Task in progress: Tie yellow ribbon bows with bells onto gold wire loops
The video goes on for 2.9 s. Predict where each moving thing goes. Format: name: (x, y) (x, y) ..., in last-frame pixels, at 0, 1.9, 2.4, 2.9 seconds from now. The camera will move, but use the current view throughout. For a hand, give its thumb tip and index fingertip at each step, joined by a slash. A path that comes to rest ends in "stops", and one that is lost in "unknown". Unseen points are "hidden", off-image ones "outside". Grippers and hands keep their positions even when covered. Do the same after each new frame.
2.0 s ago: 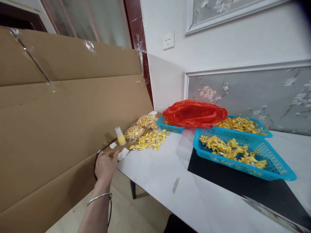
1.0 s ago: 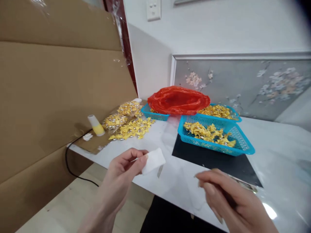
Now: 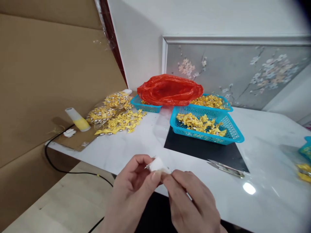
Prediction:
small white pad: (157, 166) (77, 149) (75, 149) (78, 142)
left hand: (158, 167)/(156, 163) (87, 143)/(87, 139) (83, 142)/(82, 139) (86, 146)/(85, 145)

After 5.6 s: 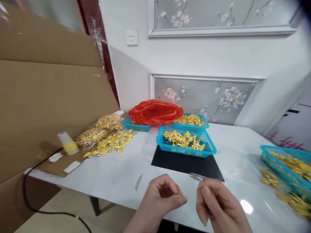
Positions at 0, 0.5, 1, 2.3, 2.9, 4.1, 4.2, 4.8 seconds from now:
yellow bow with bell and gold loop: hidden hidden hidden hidden (192, 137) (211, 202) (207, 199) (201, 200)
left hand: (190, 198)/(176, 198) (192, 194)/(180, 195) (195, 204)/(185, 201) unknown
right hand: (204, 184)/(197, 194) (227, 177)/(221, 180) (231, 178)/(227, 182) (229, 175)/(221, 172) (231, 173)/(221, 168) (210, 190)/(203, 191) (213, 189)/(205, 184) (207, 197)/(205, 202)

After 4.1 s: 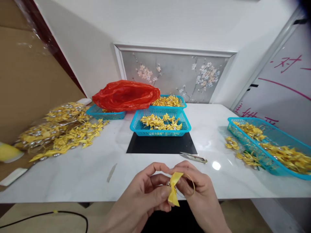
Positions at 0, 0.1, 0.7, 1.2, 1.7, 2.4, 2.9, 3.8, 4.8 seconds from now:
yellow bow with bell and gold loop: (174, 186) (172, 183) (168, 184) (167, 179) (163, 187) (167, 180) (166, 183) stops
left hand: (176, 185)/(172, 174) (172, 182)/(169, 170) (159, 188)/(170, 169) (161, 178)/(168, 164) (163, 184)/(165, 171) (163, 175)/(162, 169) (166, 180)/(167, 183) (166, 183)/(159, 172) (161, 171)/(164, 184)
right hand: (174, 175)/(168, 177) (179, 171)/(172, 169) (173, 180)/(172, 184) (162, 191)/(164, 200) (168, 196)/(168, 197) (172, 177)/(174, 190) (172, 182)/(174, 198) (173, 180)/(172, 194) (171, 184)/(169, 195)

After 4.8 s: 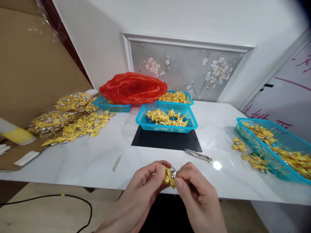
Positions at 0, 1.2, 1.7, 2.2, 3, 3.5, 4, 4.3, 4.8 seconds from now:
yellow bow with bell and gold loop: (171, 176) (167, 173) (169, 173) (170, 177) (167, 178) (168, 183) (167, 181) (166, 180) (139, 167)
left hand: (168, 164)/(170, 177) (165, 164)/(158, 181) (168, 168)/(164, 177) (168, 174)/(162, 169) (165, 171)/(160, 172) (161, 181)/(169, 186) (169, 186)/(167, 178) (164, 184)/(160, 174) (137, 173)/(143, 159)
right hand: (177, 177)/(174, 188) (172, 176)/(172, 186) (170, 173)/(170, 183) (179, 168)/(172, 180) (172, 200)/(163, 203) (176, 179)/(174, 188) (175, 177)/(174, 187) (188, 171)/(177, 167) (178, 182)/(167, 184)

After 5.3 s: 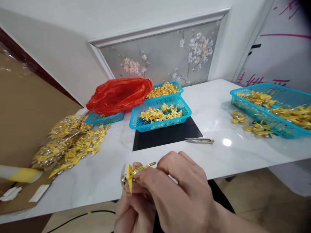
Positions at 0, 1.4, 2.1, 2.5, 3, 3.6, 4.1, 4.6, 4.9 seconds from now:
yellow bow with bell and gold loop: (130, 175) (155, 180) (162, 175) (157, 173) (163, 173) (165, 171) (165, 175) (165, 178) (167, 177)
left hand: (139, 175)/(133, 164) (155, 191)/(149, 179) (152, 183)/(150, 172) (149, 185)/(155, 165) (159, 178)/(158, 170) (160, 178)/(160, 170) (160, 176)/(163, 171) (161, 179)/(164, 179) (159, 180)/(162, 174)
right hand: (145, 174)/(143, 188) (169, 177)/(166, 186) (169, 174)/(163, 181) (169, 170)/(163, 180) (173, 170)/(163, 178) (175, 174)/(165, 176) (176, 176)/(165, 178) (170, 176)/(167, 184) (172, 177)/(167, 182)

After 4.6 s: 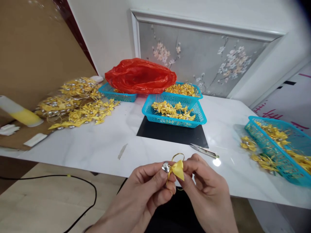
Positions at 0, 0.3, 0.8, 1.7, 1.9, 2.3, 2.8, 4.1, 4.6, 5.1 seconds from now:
yellow bow with bell and gold loop: (175, 170) (176, 170) (175, 171) (174, 175) (171, 170) (167, 163) (162, 165) (165, 168) stops
left hand: (175, 169)/(175, 171) (171, 169)/(171, 166) (173, 168)/(174, 161) (177, 181)/(180, 175) (174, 175)/(177, 168) (167, 169)/(173, 162) (163, 168)/(166, 159) (157, 166)/(158, 166) stops
right hand: (179, 170)/(175, 177) (179, 172)/(174, 174) (182, 171)/(178, 180) (182, 171)/(181, 165) (190, 171)/(185, 160) (178, 184)/(167, 193) (200, 173)/(193, 174) (188, 181)/(175, 179) (184, 177)/(178, 184) (182, 175)/(177, 182)

